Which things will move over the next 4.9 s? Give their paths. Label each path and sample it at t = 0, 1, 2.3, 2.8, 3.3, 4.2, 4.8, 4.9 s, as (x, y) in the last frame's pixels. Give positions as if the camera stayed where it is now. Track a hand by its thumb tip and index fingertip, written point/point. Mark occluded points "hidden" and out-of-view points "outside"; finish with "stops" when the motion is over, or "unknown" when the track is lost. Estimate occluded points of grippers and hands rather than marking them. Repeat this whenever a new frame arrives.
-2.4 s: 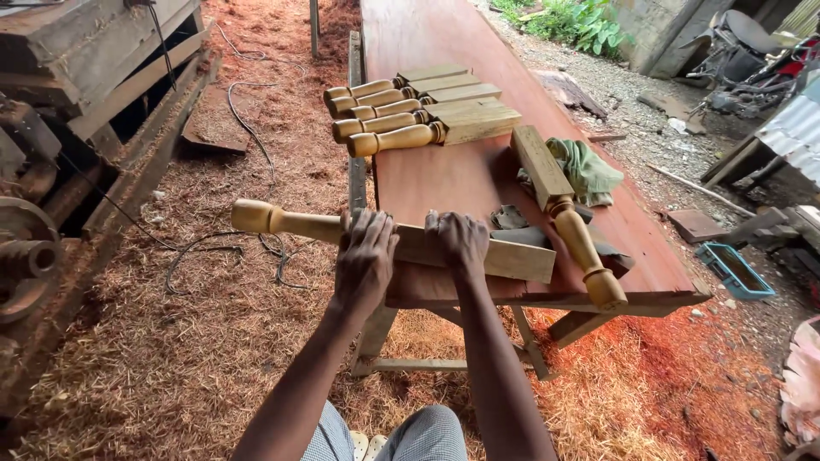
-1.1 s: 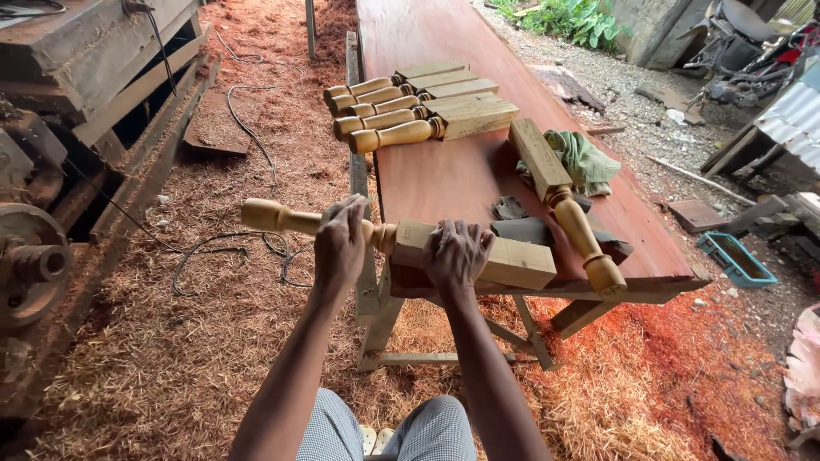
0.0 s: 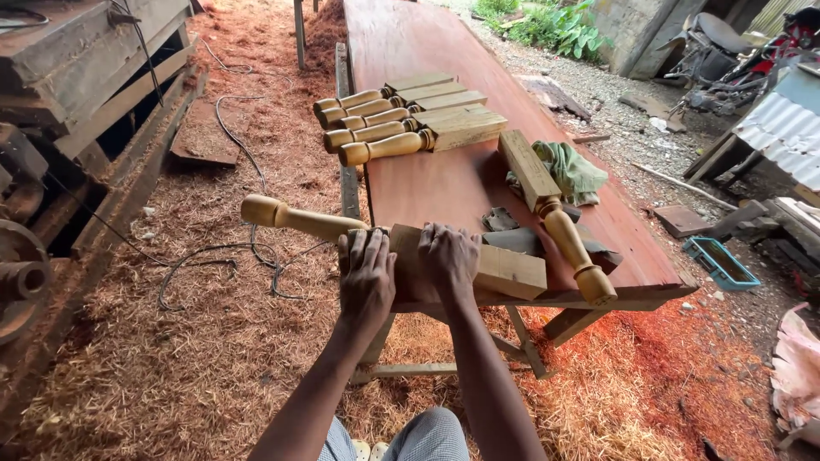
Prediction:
turned wooden table leg: (395, 245) (398, 250) (397, 249) (397, 260) (387, 264) (392, 253) stops
left hand: (395, 252)/(385, 238) (396, 234)/(390, 228) (395, 262)/(385, 242) (399, 256)/(393, 245) (388, 282)/(383, 258) (393, 265)/(384, 250) (325, 203)/(322, 216) (334, 207)/(329, 213)
right hand: (429, 224)/(434, 236) (427, 237)/(436, 243) (432, 235)/(437, 243) (432, 253)/(438, 253) (424, 246)/(430, 247) (427, 237)/(430, 240) (387, 247)/(394, 225) (380, 251)/(384, 234)

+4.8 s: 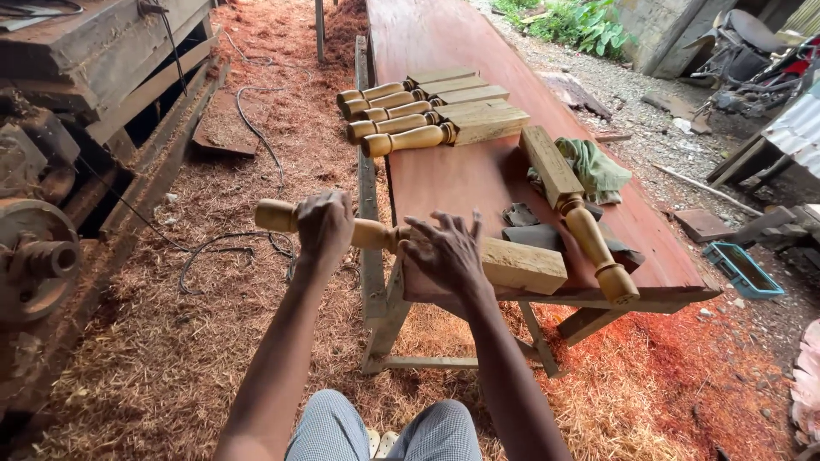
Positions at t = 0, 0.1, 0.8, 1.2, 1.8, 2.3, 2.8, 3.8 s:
turned wooden table leg: (407, 242) (409, 243) (409, 243) (409, 245) (406, 245) (408, 244) (407, 248) (444, 150)
folded dark sandpaper: hidden hidden hidden hidden hidden (375, 235) (338, 236) (351, 311)
left hand: (345, 195)/(341, 208) (354, 199)/(349, 206) (359, 205)/(352, 208) (358, 205)/(351, 207) (382, 232)/(378, 224) (372, 253)/(390, 231) (358, 257)/(362, 237) (340, 307)/(348, 301)
right hand: (406, 241)/(414, 220) (399, 245)/(403, 228) (398, 253)/(398, 232) (389, 247)/(398, 232) (390, 264)/(404, 221) (394, 262)/(405, 223) (398, 268)/(397, 221) (415, 157)/(429, 124)

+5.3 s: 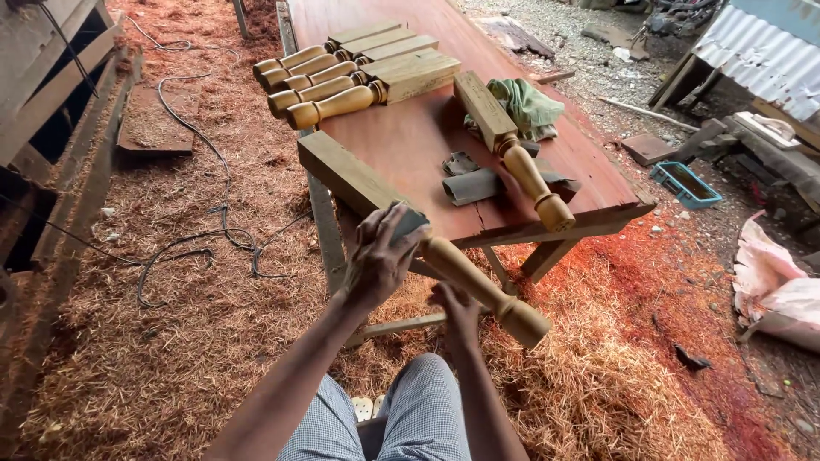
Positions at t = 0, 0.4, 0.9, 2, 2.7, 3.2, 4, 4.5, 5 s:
turned wooden table leg: (410, 233) (411, 235) (419, 229) (418, 217) (416, 219) (416, 216) (416, 218) (411, 222) (408, 220)
folded dark sandpaper: (407, 224) (414, 229) (413, 217) (424, 193) (423, 197) (407, 217) (410, 209) (396, 218) (406, 203)
left hand: (414, 242)/(421, 224) (420, 258)/(424, 231) (429, 255)/(431, 226) (429, 228)/(434, 207) (431, 227)/(437, 215) (415, 246)/(423, 223) (418, 238)/(429, 215) (399, 249)/(413, 227) (417, 236)/(425, 215)
right hand: (442, 282)/(441, 278) (525, 288)/(499, 273) (465, 285)/(472, 260) (473, 261)/(475, 256) (473, 264)/(476, 258) (470, 270)/(475, 258) (471, 267)/(474, 258) (466, 267)/(469, 256) (448, 275)/(464, 258)

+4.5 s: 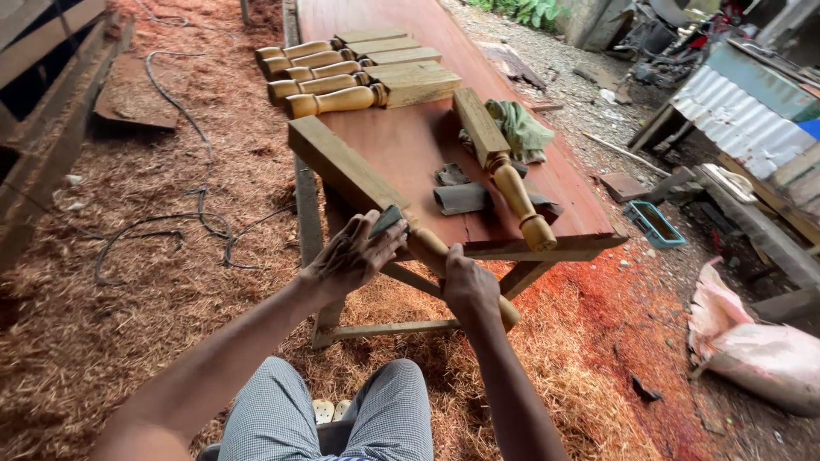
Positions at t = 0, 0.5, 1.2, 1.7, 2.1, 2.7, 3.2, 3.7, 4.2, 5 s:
folded dark sandpaper: (387, 220) (398, 207) (402, 212) (424, 201) (410, 206) (409, 201) (403, 212) (394, 218) (405, 204) (405, 203)
left hand: (387, 251)/(403, 231) (407, 240)/(416, 220) (404, 246)/(415, 221) (416, 235)/(428, 204) (407, 239)/(420, 207) (400, 234)/(415, 211) (392, 245)/(405, 224) (392, 249)/(407, 223) (400, 238)/(412, 213) (390, 238)/(407, 216)
right hand: (453, 275)/(456, 264) (434, 281)/(451, 265) (433, 272)/(453, 255) (450, 268)/(458, 254) (446, 267)/(454, 253) (451, 257)/(455, 250) (452, 264)/(457, 249) (452, 259)/(454, 247) (447, 257)/(452, 244) (434, 274)/(441, 247)

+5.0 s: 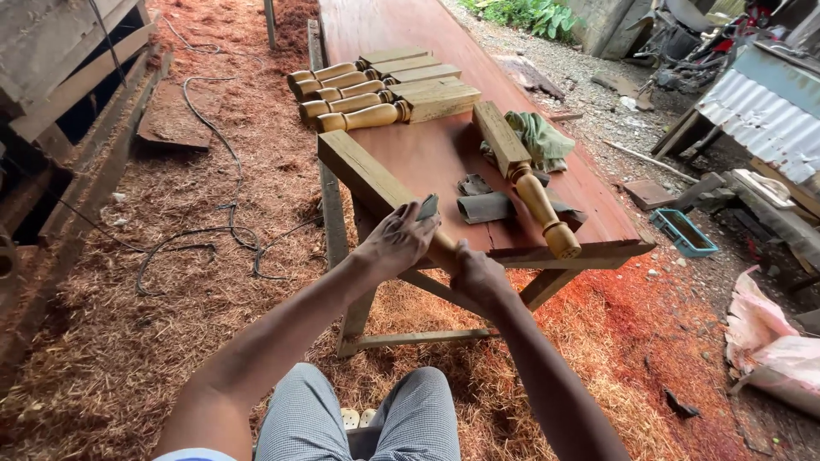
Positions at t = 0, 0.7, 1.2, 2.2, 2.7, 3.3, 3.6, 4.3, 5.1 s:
folded dark sandpaper: (427, 209) (428, 209) (429, 204) (417, 218) (410, 219) (400, 233) (410, 217) (395, 228) (433, 212)
left hand: (413, 243)/(429, 222) (419, 236)/(420, 227) (421, 236)/(420, 231) (405, 251)/(418, 231) (398, 251)/(413, 235) (387, 263)/(401, 246) (402, 253)/(423, 230) (391, 263)/(410, 237) (427, 245)/(438, 219)
right hand: (456, 278)/(462, 252) (452, 277)/(459, 255) (452, 271)/(459, 254) (453, 276)/(464, 248) (451, 279)/(463, 254) (454, 278)/(464, 254) (451, 274)/(463, 250) (448, 286)/(454, 269) (465, 272)/(475, 258)

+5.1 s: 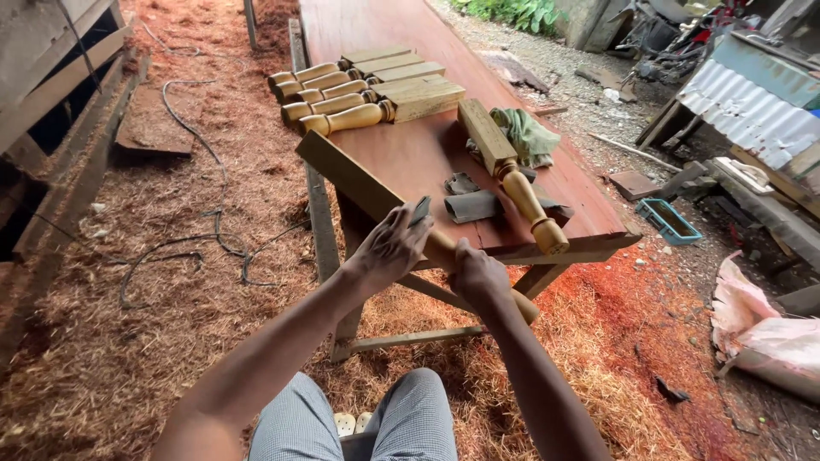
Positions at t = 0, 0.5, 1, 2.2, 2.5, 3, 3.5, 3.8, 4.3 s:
folded dark sandpaper: (420, 211) (420, 209) (422, 204) (420, 210) (410, 217) (412, 215) (403, 217) (408, 234) (430, 211)
left hand: (415, 244)/(425, 218) (416, 243)/(423, 223) (415, 238)/(425, 214) (406, 248)/(414, 229) (401, 246)/(414, 229) (401, 249)/(416, 228) (400, 255)/(419, 227) (405, 261)/(423, 241) (415, 244)/(428, 227)
right hand: (455, 270)/(464, 256) (460, 265)/(464, 253) (462, 257)/(465, 245) (462, 261)/(465, 248) (460, 263)/(465, 248) (462, 259)/(465, 252) (448, 287)/(464, 266) (458, 282)/(473, 263) (458, 276)/(472, 262)

